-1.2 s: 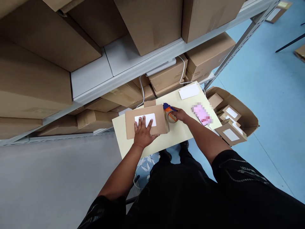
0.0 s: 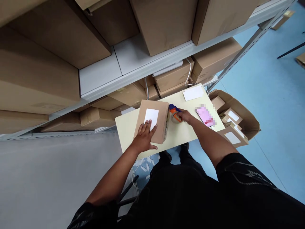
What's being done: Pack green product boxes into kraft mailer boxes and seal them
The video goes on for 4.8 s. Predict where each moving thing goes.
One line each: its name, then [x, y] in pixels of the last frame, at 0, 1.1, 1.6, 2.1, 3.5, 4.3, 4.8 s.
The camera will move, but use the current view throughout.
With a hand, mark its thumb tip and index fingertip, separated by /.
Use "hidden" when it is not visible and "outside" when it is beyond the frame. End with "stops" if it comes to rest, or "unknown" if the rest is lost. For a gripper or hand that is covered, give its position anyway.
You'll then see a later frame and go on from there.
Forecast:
kraft mailer box with white label: [152, 121] [149, 117] [146, 120] [145, 122] [141, 128] [143, 127] [148, 121]
blue and orange tape dispenser: [175, 114] [177, 140] [178, 129] [175, 121] [171, 125] [171, 137] [176, 146]
left hand: [157, 147]/[157, 125] [167, 131]/[155, 118] [150, 147]/[155, 127] [161, 141]/[156, 123] [142, 153]/[150, 132] [153, 149]/[152, 129] [170, 132]/[157, 117]
right hand: [177, 115]/[175, 110] [177, 140]/[176, 131] [180, 129]/[176, 122] [177, 123]/[175, 116] [173, 126]/[171, 119] [172, 138]/[170, 129] [177, 149]/[176, 138]

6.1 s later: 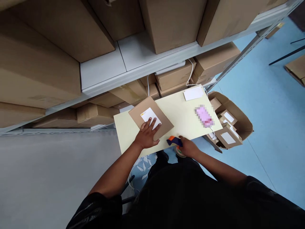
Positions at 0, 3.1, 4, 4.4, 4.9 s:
kraft mailer box with white label: [151, 119] [145, 125] stops
blue and orange tape dispenser: [177, 144] hidden [183, 122] stops
left hand: [158, 140]/[161, 124] [117, 132]/[122, 132] [176, 94]/[176, 95] [194, 94]/[196, 94] [199, 91]/[196, 94]

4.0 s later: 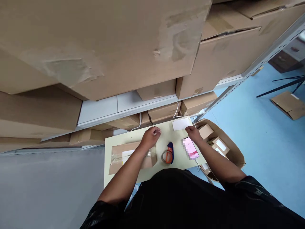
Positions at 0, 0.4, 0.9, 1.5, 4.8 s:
white adhesive label: [181, 124] [181, 124] [181, 121] [181, 125] [206, 125]
left hand: [160, 132]/[160, 132] [181, 127]/[184, 127] [187, 124]/[183, 126] [181, 122]/[177, 124] [186, 129]/[185, 118]
right hand: [185, 129]/[185, 130] [187, 127]/[187, 126] [187, 124]/[187, 124] [187, 125]/[187, 124] [212, 123]/[212, 127]

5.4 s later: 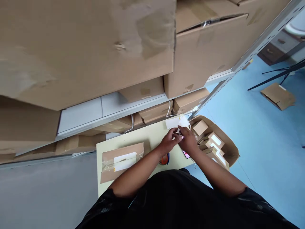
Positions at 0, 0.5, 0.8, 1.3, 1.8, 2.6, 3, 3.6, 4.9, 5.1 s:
white adhesive label: [183, 125] [143, 154] [124, 170] [103, 186] [102, 200] [110, 189] [112, 184] [110, 183] [109, 184] [119, 180]
left hand: [179, 135]/[179, 130] [132, 157]/[134, 156] [111, 174]/[111, 169] [109, 194]/[110, 191] [92, 214]/[103, 205] [83, 218]/[97, 206] [95, 204]/[99, 203] [96, 198]/[102, 196] [108, 189]/[112, 191] [113, 186]/[113, 190]
right hand: [177, 134]/[177, 126] [155, 150]/[158, 141] [134, 163]/[138, 161] [111, 196]/[112, 194] [112, 207]/[94, 206] [117, 204]/[96, 208] [117, 201]/[95, 208] [114, 199]/[89, 208] [115, 187]/[114, 189] [124, 174]/[125, 177]

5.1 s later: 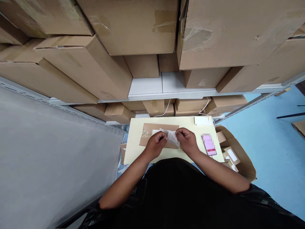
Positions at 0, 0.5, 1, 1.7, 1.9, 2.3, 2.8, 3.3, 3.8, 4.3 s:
white adhesive label: [172, 136] [172, 135] [160, 134] [161, 133] [162, 135] [160, 133] [158, 133] [161, 134] stops
white label backing paper: [167, 137] [152, 150] [98, 158] hidden hidden hidden hidden hidden hidden hidden
left hand: [167, 138]/[165, 142] [143, 157]/[142, 161] [94, 163]/[92, 165] [163, 143]/[162, 144] [158, 140]/[158, 141] [151, 134]/[150, 137] [148, 135]/[147, 137] [149, 135]/[150, 137] stops
right hand: [177, 133]/[175, 136] [181, 127]/[180, 129] [166, 128]/[166, 131] [163, 132]/[163, 134] [167, 135]/[168, 134] [173, 136]/[174, 138] [167, 136]/[168, 139] [171, 136]/[170, 138] [172, 136]/[172, 138] [173, 135]/[176, 136]

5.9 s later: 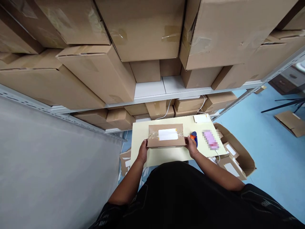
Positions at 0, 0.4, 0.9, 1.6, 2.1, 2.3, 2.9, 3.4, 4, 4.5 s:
kraft mailer box with white label: [166, 135] [166, 134] [161, 129] [186, 121] [233, 121] [246, 121] [282, 137] [291, 140] [252, 133] [252, 133]
white adhesive label: [168, 134] [168, 131] [163, 127] [188, 119] [237, 119] [251, 120] [289, 138] [298, 139] [277, 140] [262, 141]
left hand: [146, 139]/[151, 139] [146, 140]/[150, 138] [139, 135]/[144, 133] [161, 124]/[164, 122] [208, 116]/[209, 116] [219, 112]/[221, 113] [250, 119]/[250, 122] [262, 121]/[261, 124] [253, 116]/[250, 121] [257, 115]/[253, 121]
right hand: [188, 135]/[182, 140] [186, 134]/[181, 136] [183, 131]/[178, 131] [212, 127]/[205, 126] [263, 135]/[249, 131] [276, 140]/[262, 135] outside/[298, 162] outside [298, 160]/[287, 159] [295, 161]/[284, 160]

